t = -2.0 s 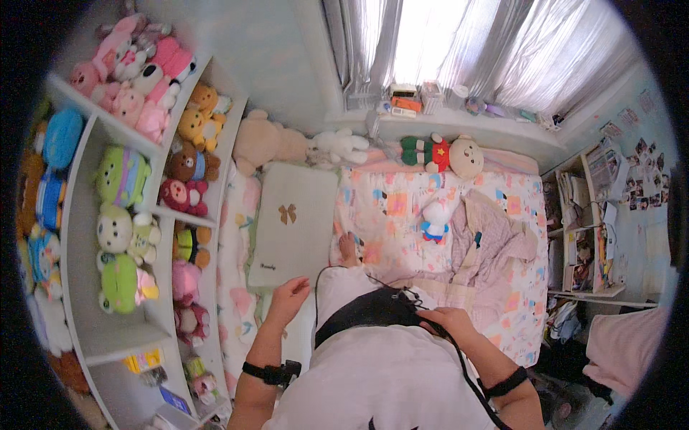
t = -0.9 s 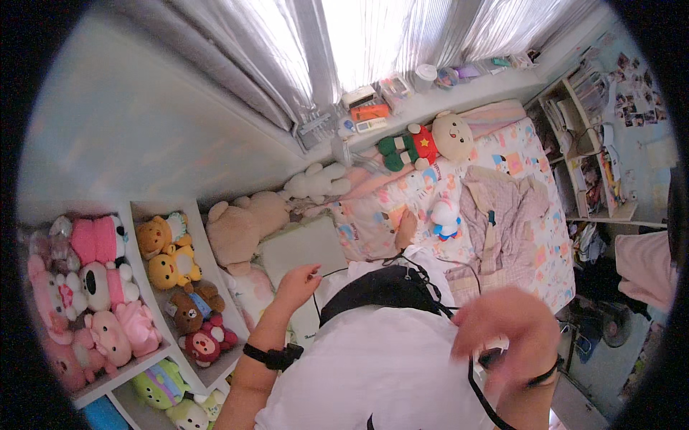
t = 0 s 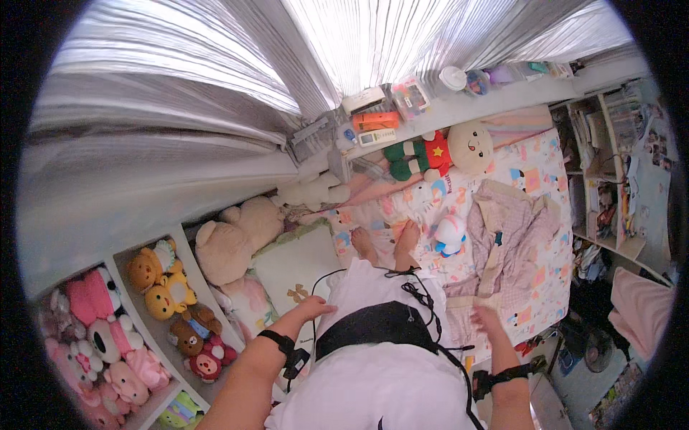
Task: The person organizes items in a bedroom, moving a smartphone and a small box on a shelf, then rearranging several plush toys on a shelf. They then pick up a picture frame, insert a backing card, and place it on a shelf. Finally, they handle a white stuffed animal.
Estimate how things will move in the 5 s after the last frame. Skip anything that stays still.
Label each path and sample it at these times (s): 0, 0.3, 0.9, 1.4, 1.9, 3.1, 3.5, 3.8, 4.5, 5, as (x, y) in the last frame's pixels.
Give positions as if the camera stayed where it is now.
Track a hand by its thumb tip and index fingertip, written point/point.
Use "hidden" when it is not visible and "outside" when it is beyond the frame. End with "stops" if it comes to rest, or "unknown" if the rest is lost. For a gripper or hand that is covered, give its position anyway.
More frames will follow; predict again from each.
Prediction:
gray striped curtain: (325, 146) (325, 146) (325, 146) (325, 146) (325, 146) (334, 156) (326, 144) (315, 127) (323, 143) (321, 129)
left hand: (333, 311)/(325, 308) (328, 314)/(322, 310) (343, 336)/(343, 337) (343, 267)/(339, 267) (338, 278)/(332, 274) (336, 173)/(332, 173) (312, 156)/(310, 156) (279, 152)/(267, 139) (334, 165)/(335, 155) (307, 146)/(307, 133)
right hand: (474, 305)/(473, 307) (425, 321)/(430, 321) (435, 326)/(430, 337) (431, 291)/(433, 285) (425, 288)/(425, 278) (479, 204)/(480, 202) (463, 185)/(462, 178) (452, 182)/(452, 176) (428, 169)/(426, 163) (390, 134)/(385, 126)

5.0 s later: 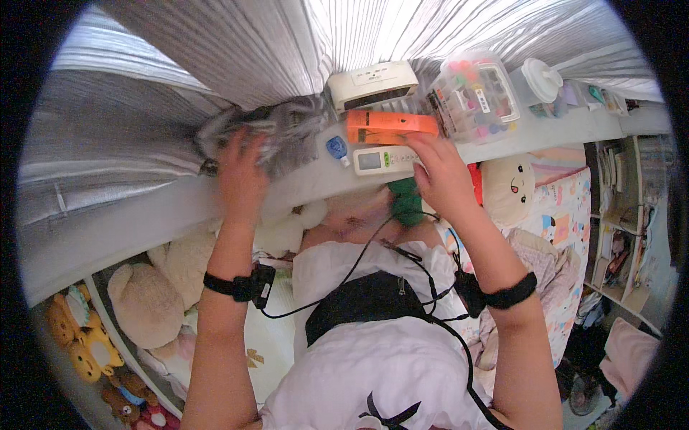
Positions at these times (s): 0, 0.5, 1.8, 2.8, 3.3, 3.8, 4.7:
gray striped curtain: (274, 134) (262, 161) stops
left hand: (252, 165)/(255, 139) (336, 230)/(337, 223) (295, 158)/(300, 143) (365, 230)/(362, 232) (339, 188)/(347, 192) (405, 266)/(402, 260) (337, 246)/(335, 238)
right hand: (421, 160)/(415, 143) (430, 206)/(425, 196) (460, 222)/(455, 213) (424, 237)/(416, 228) (423, 244)/(418, 236) (400, 260)/(396, 257) (511, 264)/(522, 255)

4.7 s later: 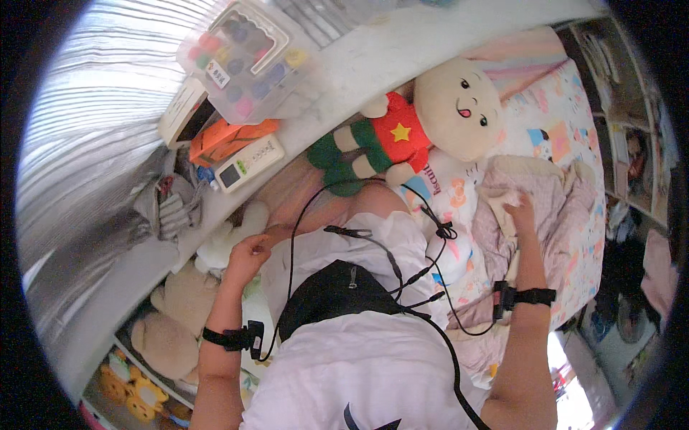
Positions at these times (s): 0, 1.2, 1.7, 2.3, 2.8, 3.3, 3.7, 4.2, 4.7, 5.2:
white plush rabbit: (228, 241) (221, 290) (279, 307) (201, 361) (169, 400) (173, 387) outside outside outside (210, 383)
left hand: (269, 252)/(267, 244) (217, 301)/(222, 291) (299, 320)/(291, 310) (257, 376)/(247, 370) (223, 423)/(220, 424) (212, 409)/(208, 407) outside outside outside outside
right hand: (504, 201)/(516, 186) (324, 216)/(320, 201) (264, 306)/(261, 289) (207, 370)/(191, 358) (161, 401)/(149, 390) (167, 394)/(152, 382) outside outside outside (344, 375)/(340, 362)

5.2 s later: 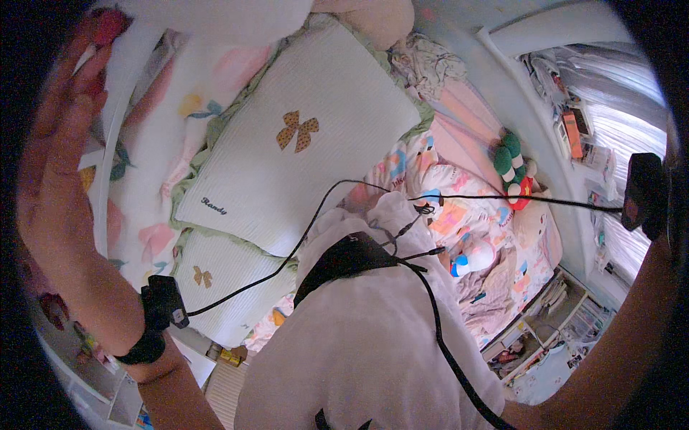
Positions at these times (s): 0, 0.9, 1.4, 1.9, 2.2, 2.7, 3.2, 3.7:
white plush rabbit: (231, 16) (303, 82) (241, 137) (229, 137) (219, 136) (113, 278) hidden hidden
right hand: (378, 211)/(383, 198) (349, 27)/(333, 14) (401, 212)/(412, 201) (444, 163)/(442, 136) (469, 162)/(471, 113) (379, 41)/(347, 4) unknown

